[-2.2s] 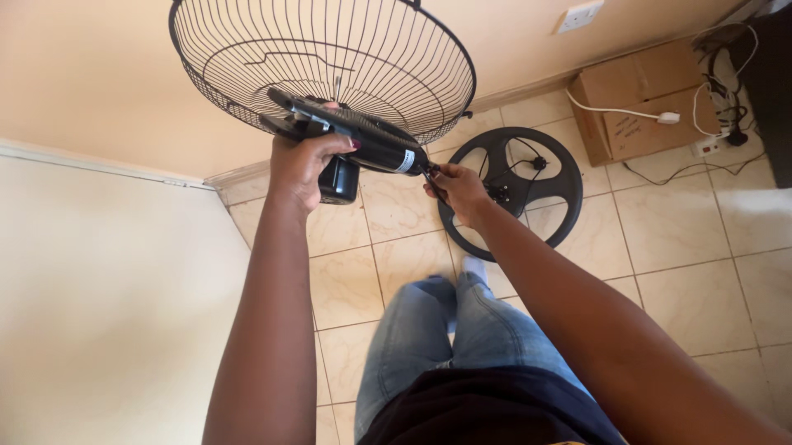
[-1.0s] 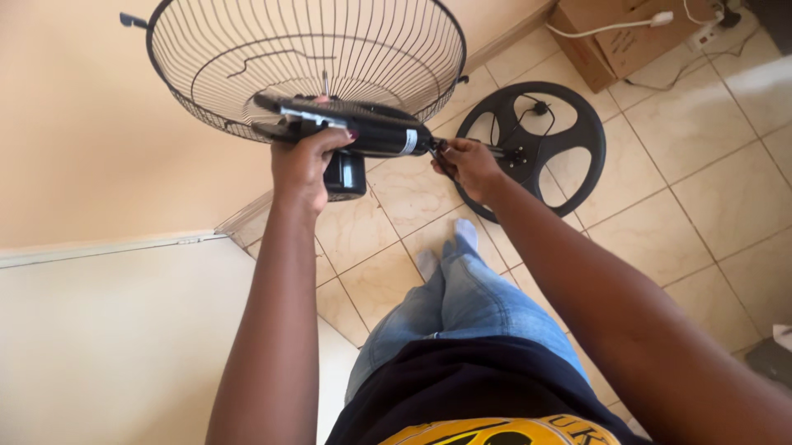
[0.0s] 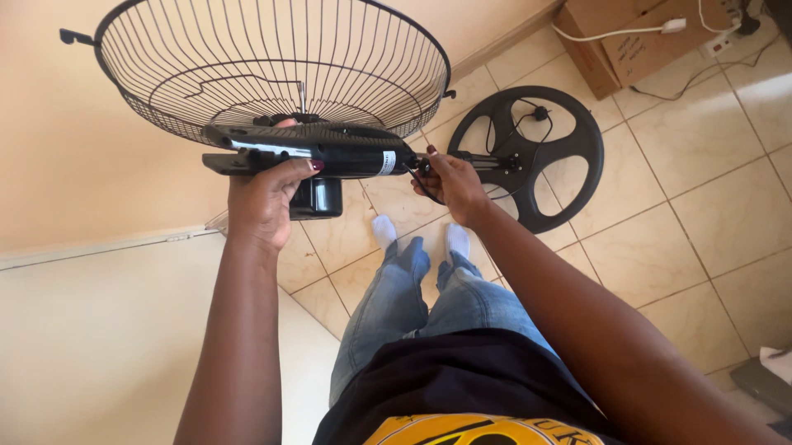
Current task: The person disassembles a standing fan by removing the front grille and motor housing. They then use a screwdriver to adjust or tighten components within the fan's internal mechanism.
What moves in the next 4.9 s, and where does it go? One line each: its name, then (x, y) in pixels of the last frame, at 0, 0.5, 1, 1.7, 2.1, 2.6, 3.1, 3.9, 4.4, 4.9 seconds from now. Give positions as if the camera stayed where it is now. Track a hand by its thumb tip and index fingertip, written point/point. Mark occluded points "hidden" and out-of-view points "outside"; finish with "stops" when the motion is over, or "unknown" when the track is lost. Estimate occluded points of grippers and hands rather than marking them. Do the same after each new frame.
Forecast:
right hand: (433, 151)/(422, 166) (428, 163)/(418, 164) (423, 174)/(420, 163) (433, 157)/(425, 161) (429, 160)/(418, 163) (428, 160)/(417, 162) (432, 160)/(419, 162) (429, 160)/(417, 160) (427, 160)/(419, 161) (425, 170)/(419, 164)

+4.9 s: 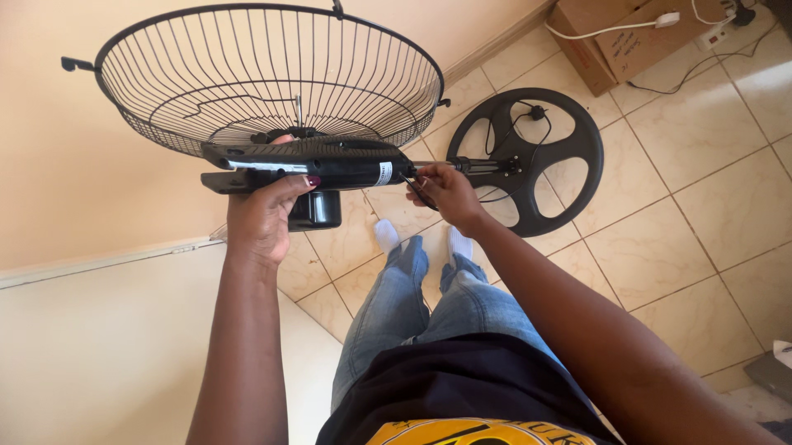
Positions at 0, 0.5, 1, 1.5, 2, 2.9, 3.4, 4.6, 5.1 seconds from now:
right hand: (423, 179)/(417, 173) (425, 176)/(427, 170) (418, 175)/(426, 176) (429, 170)/(427, 171) (422, 177)/(423, 182) (421, 179)/(425, 171) (424, 170)/(420, 175) (422, 180)/(422, 193) (424, 180)/(425, 173)

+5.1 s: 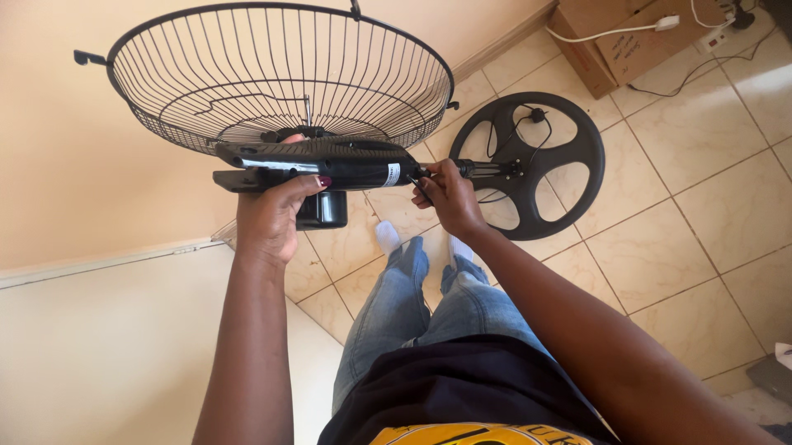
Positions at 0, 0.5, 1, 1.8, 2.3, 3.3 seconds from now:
right hand: (425, 181)/(426, 174) (423, 173)/(423, 183) (427, 169)/(428, 173) (433, 164)/(433, 172) (427, 177)/(430, 186) (431, 171)/(429, 177)

